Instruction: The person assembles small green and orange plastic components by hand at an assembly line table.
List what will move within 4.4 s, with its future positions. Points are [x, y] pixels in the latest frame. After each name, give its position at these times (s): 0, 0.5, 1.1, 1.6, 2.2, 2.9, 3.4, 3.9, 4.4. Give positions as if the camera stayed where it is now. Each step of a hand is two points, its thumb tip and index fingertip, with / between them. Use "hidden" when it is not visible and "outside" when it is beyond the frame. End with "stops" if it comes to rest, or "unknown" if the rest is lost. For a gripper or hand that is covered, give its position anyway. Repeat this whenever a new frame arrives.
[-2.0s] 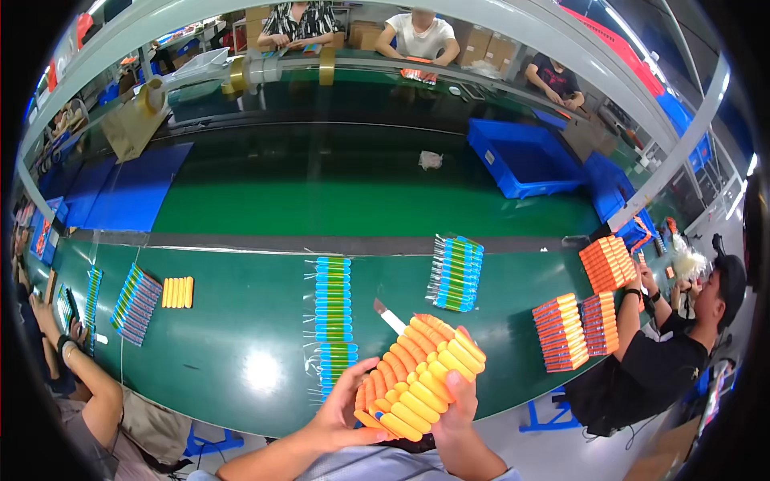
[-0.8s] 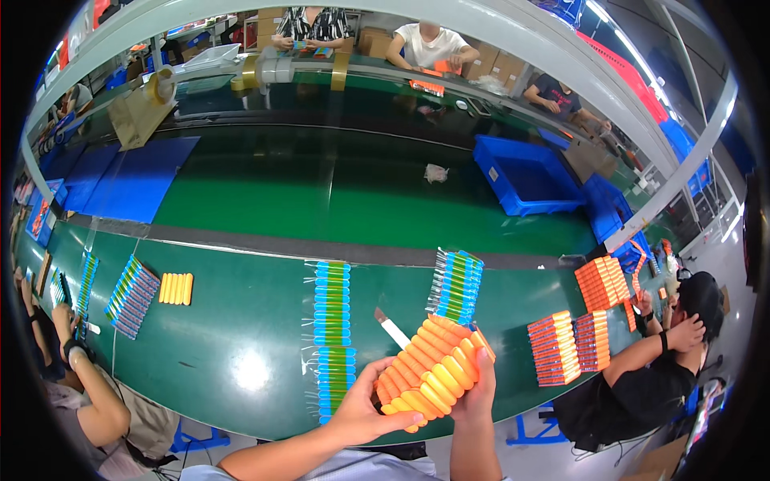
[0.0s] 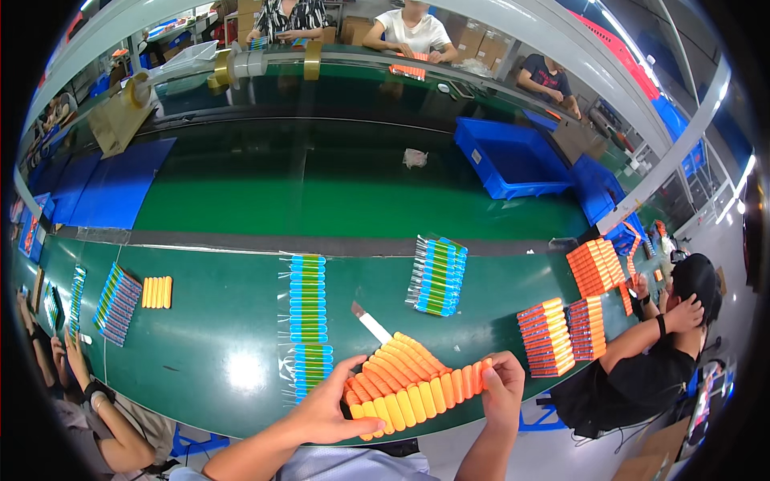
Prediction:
stack of orange-backed blue-green strips: [407, 385] [394, 370] [392, 375] [383, 383] [384, 377] [380, 376] [384, 372] stops
left hand: [386, 427]/[368, 360] [359, 394]/[335, 346] [380, 414]/[376, 371] [372, 408]/[353, 352] [382, 420]/[361, 358] [370, 427]/[345, 377] [374, 417]/[363, 359] [371, 414]/[357, 366] [370, 412]/[353, 371]
right hand: [486, 371]/[489, 368] [483, 346]/[482, 342] [502, 356]/[502, 349] [439, 423]/[463, 396] [421, 375]/[418, 356] [415, 376]/[413, 354] [415, 370]/[423, 343] [422, 364]/[442, 339] [428, 362]/[451, 338]

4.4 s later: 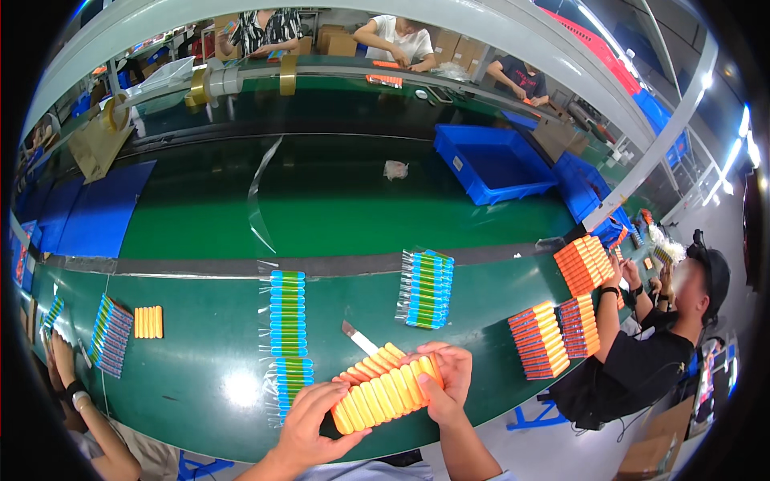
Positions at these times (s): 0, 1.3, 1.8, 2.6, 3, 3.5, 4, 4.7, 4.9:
stack of orange-backed blue-green strips: [384, 388] [381, 389] [379, 389] [384, 392] [392, 395] [412, 411] [413, 407] [472, 364] [469, 365]
left hand: [370, 429]/[349, 392] [378, 428]/[355, 386] [361, 432]/[343, 396] [369, 449]/[359, 399] [384, 433]/[354, 357] [383, 451]/[385, 392] [374, 429]/[395, 386] [438, 355]/[464, 365] [428, 361]/[454, 366]
right hand: [423, 375]/[443, 352] [436, 371]/[441, 367] [426, 381]/[436, 381] [417, 384]/[426, 357] [418, 402]/[424, 372] [420, 437]/[432, 360] [423, 425]/[428, 382] [441, 411]/[487, 392] [446, 411]/[481, 394]

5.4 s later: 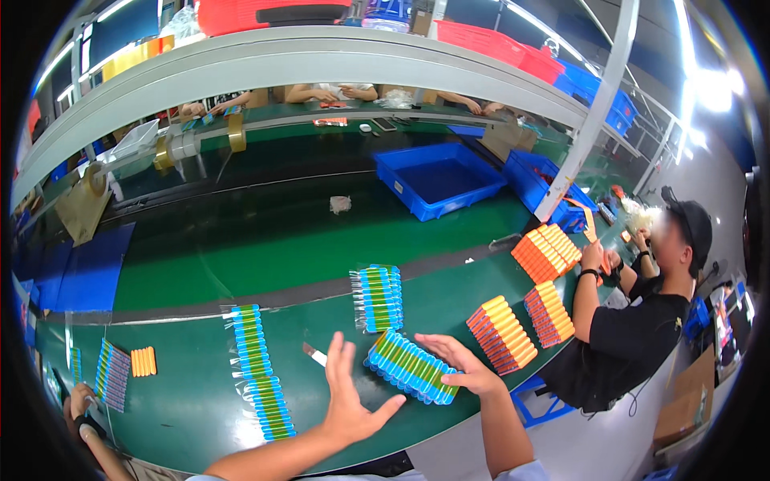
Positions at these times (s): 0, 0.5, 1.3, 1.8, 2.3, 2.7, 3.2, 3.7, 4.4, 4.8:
stack of orange-backed blue-green strips: [413, 368] [406, 398] [422, 360] stops
blue-green taped strip: [251, 342] [251, 342] [251, 342] [251, 342] [251, 342] [251, 342] [263, 376] stops
blue-green taped strip: hidden hidden [427, 382] [491, 337] [272, 369] [308, 330] [275, 310] [263, 311] [257, 317] [278, 308]
short blue-green and yellow strip: hidden hidden hidden hidden [256, 339] [194, 335] stops
left hand: [407, 402]/[373, 349] [405, 397]/[376, 372] [373, 426]/[379, 394] [281, 391]/[272, 352] [252, 364]/[251, 361] [195, 333]/[180, 325] [280, 410]/[272, 368] [280, 402]/[270, 362] [282, 403]/[264, 357] [283, 402]/[264, 358]
right hand: [443, 383]/[426, 337] [426, 425]/[423, 384] [433, 373]/[451, 338] [497, 342]/[515, 328] [270, 359]/[267, 356] [308, 331]/[308, 320] [272, 305]/[272, 289] [258, 303]/[258, 292] [251, 294]/[259, 271] [266, 260]/[272, 255]

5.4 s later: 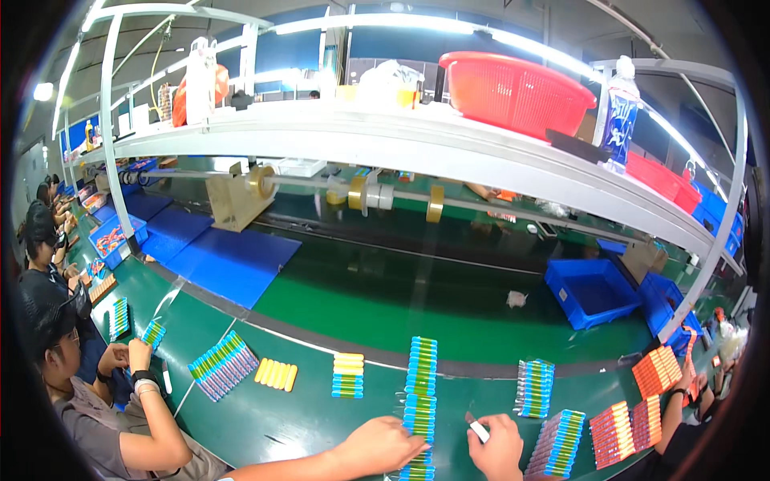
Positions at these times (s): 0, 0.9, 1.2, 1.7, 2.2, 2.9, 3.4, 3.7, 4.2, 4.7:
white-handled knife: [478, 428] [471, 421] [485, 426] [478, 434] [447, 450] [482, 435] [492, 414] [471, 419] [481, 427] [435, 446]
blue-green taped strip: [416, 474] [416, 474] [428, 460] [425, 456] [423, 466] [413, 477] [458, 431] [485, 405] stops
blue-green taped strip: [419, 423] [445, 389] [448, 392] [449, 385] [450, 395] [452, 399] [444, 375] [458, 420] [465, 432] [425, 429]
blue-green taped strip: [421, 366] [421, 366] [421, 366] [421, 366] [428, 365] [436, 366] [405, 352] [439, 362] [430, 383] [407, 397]
left hand: [423, 457]/[431, 433] [406, 436]/[396, 392] [406, 449]/[412, 420] [404, 449]/[405, 410] [403, 461]/[412, 419] [406, 471]/[416, 420] outside/[386, 392] outside/[424, 464] outside [396, 439]/[387, 395]
right hand: [473, 433]/[482, 424] [474, 425]/[474, 416] [480, 430]/[486, 422] [472, 437]/[478, 426] [449, 454]/[455, 447] [492, 434]/[494, 440] [469, 435]/[492, 414] [462, 436]/[488, 408] [437, 451]/[456, 440] [431, 460]/[436, 460]

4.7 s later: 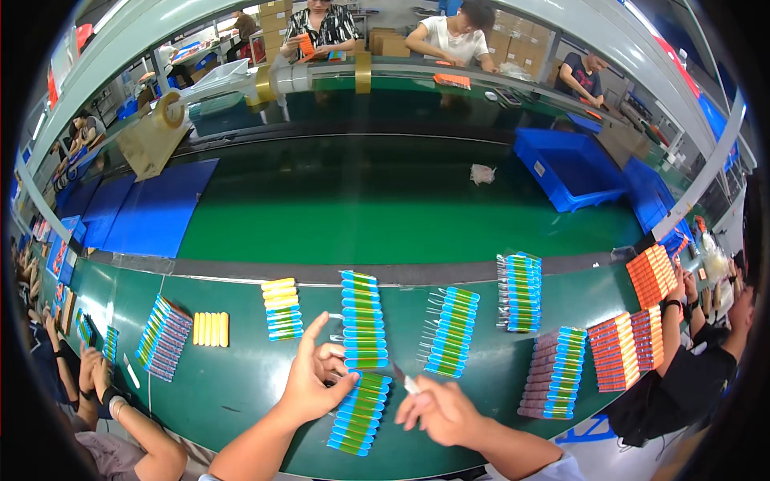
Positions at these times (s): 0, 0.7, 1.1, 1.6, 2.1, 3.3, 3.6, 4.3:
white-handled knife: [408, 382] [405, 390] [400, 400] [408, 389] [456, 335] [524, 346] [539, 369] [511, 380]
blue-green taped strip: [452, 332] [452, 332] [452, 332] [452, 332] [452, 332] [452, 332] [452, 332] [451, 366]
blue-green taped strip: [360, 412] [378, 425] [379, 431] [380, 418] [457, 315] [440, 302] [355, 169] [456, 357]
blue-green taped strip: [363, 320] [386, 330] [390, 336] [348, 307] [367, 326] [540, 384] stops
left hand: [359, 381]/[337, 325] [371, 400]/[370, 357] [375, 408]/[377, 361] [366, 402]/[332, 320] [369, 379]/[362, 356] [423, 273]/[426, 288] [297, 182]/[312, 181] [441, 351]/[450, 346]
right hand: [405, 404]/[413, 401] [407, 394]/[413, 387] [412, 398]/[410, 396] [397, 402]/[417, 390] [446, 338]/[475, 327] [468, 331]/[499, 334] [499, 336]/[523, 349] [460, 354]/[500, 356]

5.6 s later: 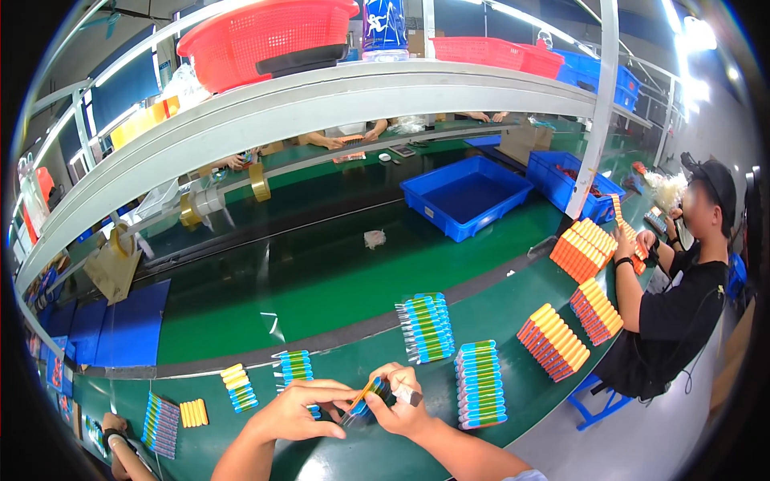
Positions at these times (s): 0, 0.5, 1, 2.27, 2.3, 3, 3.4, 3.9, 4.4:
white-handled knife: [409, 396] [393, 393] [401, 385] [413, 366] [416, 369] [432, 416] [414, 389] [354, 405] [365, 394]
blue-green taped strip: [366, 404] [344, 400] [353, 397] [351, 352] [354, 348] [428, 334] stops
blue-green taped strip: [366, 398] [341, 393] [351, 391] [349, 349] [352, 346] [428, 330] stops
blue-green taped strip: [297, 375] [297, 375] [297, 375] [297, 375] [297, 375] [297, 375] [306, 368] [292, 431] [267, 434]
left hand: [353, 428]/[362, 402] [322, 374]/[336, 362] [342, 370]/[349, 362] [328, 325]/[335, 319] [332, 322]/[338, 317] [416, 312]/[418, 296] [311, 362]/[311, 352] [348, 449]/[350, 427] [242, 377]/[239, 365]
right hand: [365, 392]/[391, 385] [357, 392]/[375, 386] [355, 394]/[374, 377] [364, 380]/[398, 367] [365, 376]/[400, 365] [379, 396]/[419, 390] [367, 389]/[398, 380] [347, 418]/[356, 403] [359, 412]/[359, 395]

